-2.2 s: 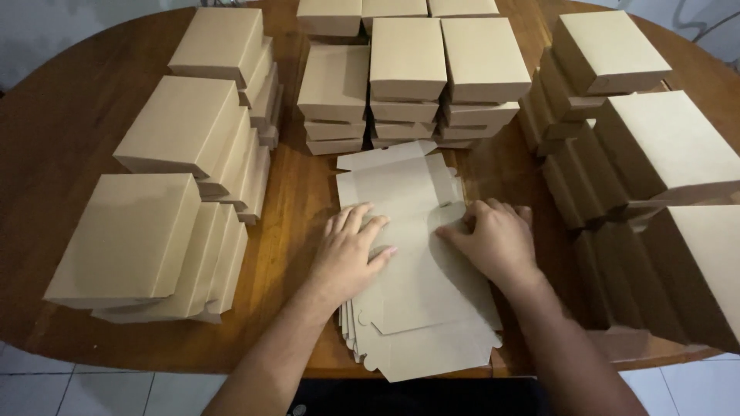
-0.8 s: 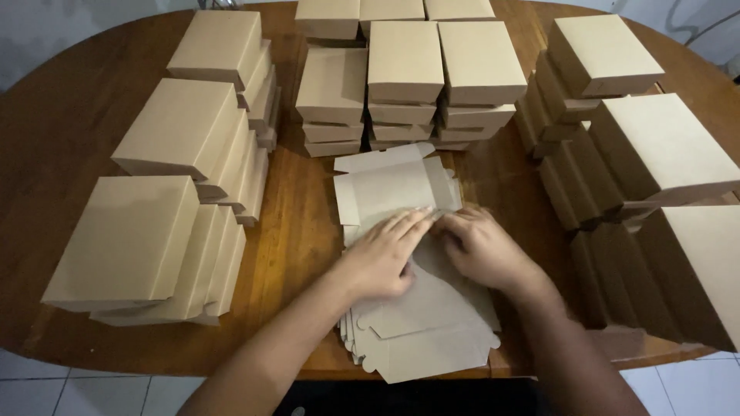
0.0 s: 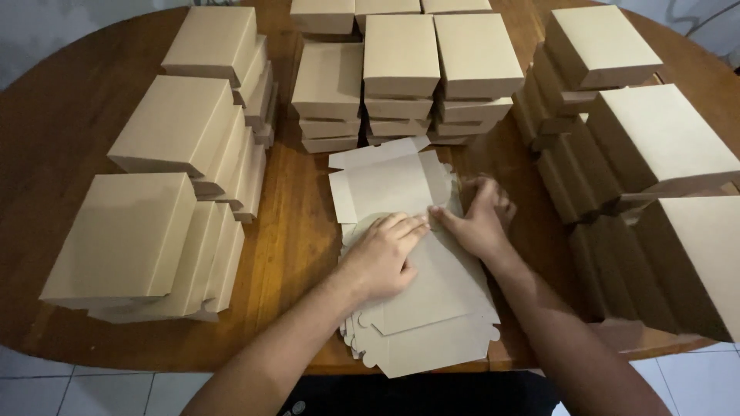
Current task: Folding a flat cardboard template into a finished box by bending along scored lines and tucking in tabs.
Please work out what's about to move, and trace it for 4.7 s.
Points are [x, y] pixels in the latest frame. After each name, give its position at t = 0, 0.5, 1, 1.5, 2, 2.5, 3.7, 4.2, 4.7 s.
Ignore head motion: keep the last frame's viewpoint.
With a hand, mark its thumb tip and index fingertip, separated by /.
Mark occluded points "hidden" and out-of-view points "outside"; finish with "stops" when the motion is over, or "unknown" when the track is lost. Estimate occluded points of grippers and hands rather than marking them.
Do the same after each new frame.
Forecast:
left hand: [403, 268]/[429, 230] [403, 265]/[424, 227] [404, 266]/[426, 229] [395, 263]/[419, 234] [372, 250]/[340, 235] [373, 248]/[365, 215] [370, 267]/[379, 252] [371, 262]/[367, 258] [374, 261]/[363, 270]
right hand: [435, 201]/[472, 172] [433, 221]/[467, 184] [440, 213]/[467, 181] [424, 237]/[445, 178] [415, 243]/[411, 222] [413, 242]/[409, 219] [360, 222]/[377, 201] [358, 222]/[377, 192] [354, 221]/[379, 190]

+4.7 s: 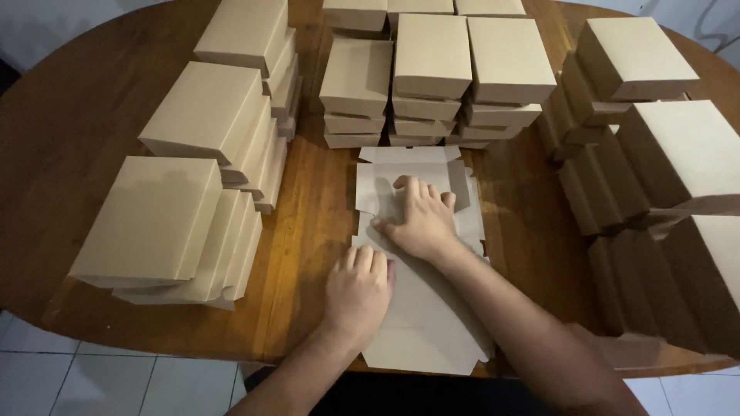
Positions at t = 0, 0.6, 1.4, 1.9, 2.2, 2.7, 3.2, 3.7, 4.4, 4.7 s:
left hand: [390, 260]/[378, 268] [390, 266]/[378, 270] [393, 266]/[378, 241] [376, 248]/[374, 240] [373, 249]/[371, 240] [369, 252]/[349, 230] [383, 268]/[354, 238] [379, 264]/[363, 242] [442, 279]/[442, 250] [449, 270]/[444, 249]
right hand: [372, 218]/[398, 189] [375, 236]/[394, 186] [457, 225]/[474, 205] [451, 222]/[462, 207] [451, 223]/[460, 209] [461, 227]/[466, 201] [455, 275]/[489, 254] [452, 275]/[490, 254] [426, 306]/[435, 281] [456, 294]/[449, 281]

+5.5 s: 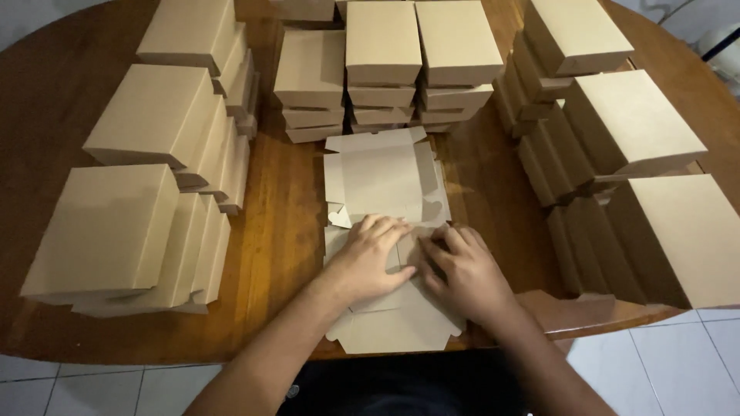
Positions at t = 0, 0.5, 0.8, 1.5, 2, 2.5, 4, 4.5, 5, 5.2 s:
left hand: [411, 276]/[410, 232] [419, 273]/[413, 227] [411, 275]/[412, 233] [413, 276]/[412, 234] [414, 278]/[413, 235] [413, 281]/[412, 238] [387, 277]/[380, 243] [359, 269]/[370, 254] [359, 268]/[352, 231] [358, 271]/[352, 240]
right hand: [423, 267]/[424, 247] [430, 295]/[425, 262] [420, 276]/[417, 230] [428, 295]/[423, 263] [409, 285]/[421, 238] [416, 334]/[426, 271] [420, 242]/[405, 233] [375, 264]/[369, 230] [368, 275]/[366, 231] [368, 275]/[366, 231]

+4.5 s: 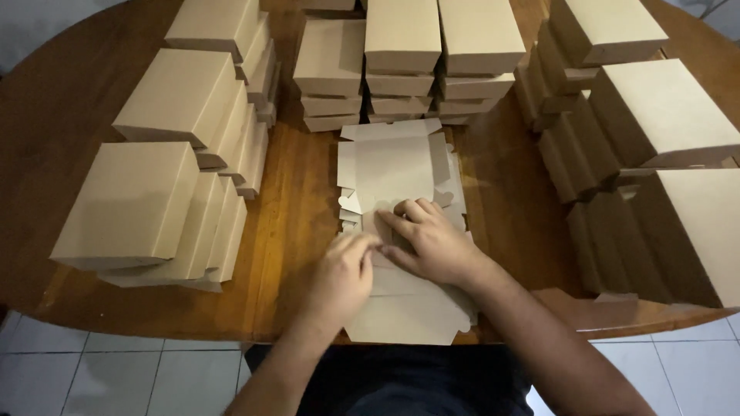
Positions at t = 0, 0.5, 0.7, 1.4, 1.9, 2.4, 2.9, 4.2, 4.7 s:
left hand: [368, 256]/[380, 241] [368, 255]/[363, 219] [368, 259]/[363, 228] [368, 294]/[367, 267] [376, 254]/[361, 220] [371, 287]/[368, 252] [376, 268]/[358, 235] [346, 257]/[349, 244] [344, 253]/[349, 244]
right hand: [384, 252]/[380, 218] [377, 262]/[377, 219] [377, 263]/[377, 219] [375, 262]/[375, 212] [383, 262]/[376, 220] [376, 267]/[376, 219] [412, 216]/[400, 195] [429, 201]/[423, 198] [431, 201]/[426, 200]

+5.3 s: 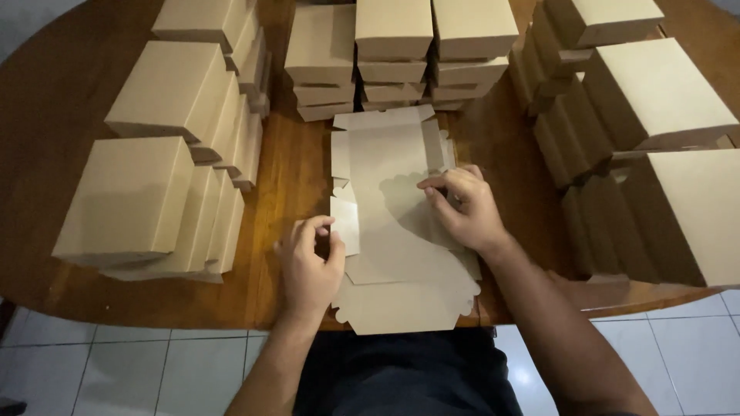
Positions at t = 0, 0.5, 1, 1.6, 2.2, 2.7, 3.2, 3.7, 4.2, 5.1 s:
left hand: [334, 236]/[334, 225] [332, 238]/[338, 233] [376, 281]/[379, 259] [382, 271]/[380, 262] [383, 251]/[377, 250] [374, 273]/[381, 262] [367, 286]/[377, 262] [369, 270]/[375, 261] [367, 239]/[377, 234] [400, 295]/[394, 248]
right hand: [428, 188]/[422, 187] [420, 201]/[416, 198] [413, 212]/[413, 209] [408, 271]/[412, 262] [419, 258]/[416, 244] [418, 274]/[415, 260] [416, 289]/[415, 258] [420, 266]/[420, 258] [419, 241]/[419, 211] [401, 255]/[407, 218]

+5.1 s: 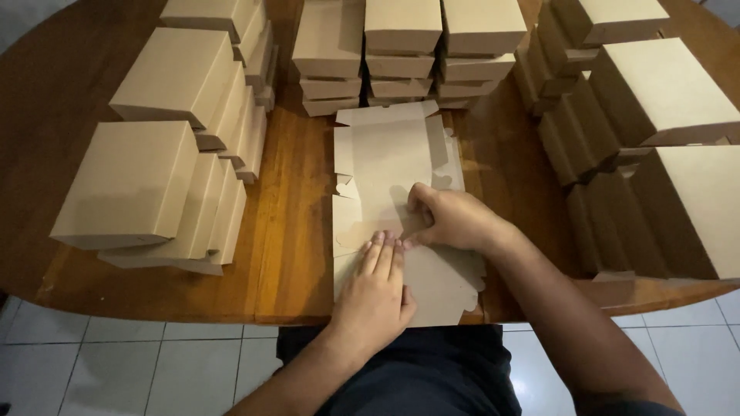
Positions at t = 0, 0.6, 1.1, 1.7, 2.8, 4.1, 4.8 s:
left hand: [406, 290]/[400, 242] [379, 284]/[367, 242] [397, 261]/[402, 246] [398, 242]/[369, 201] [362, 245]/[324, 197] [428, 277]/[436, 264] [427, 281]/[428, 270]
right hand: [408, 250]/[414, 213] [431, 245]/[460, 198] [405, 252]/[436, 156] [407, 253]/[412, 155] [432, 246]/[468, 172] [446, 273]/[471, 253] [434, 296]/[434, 274]

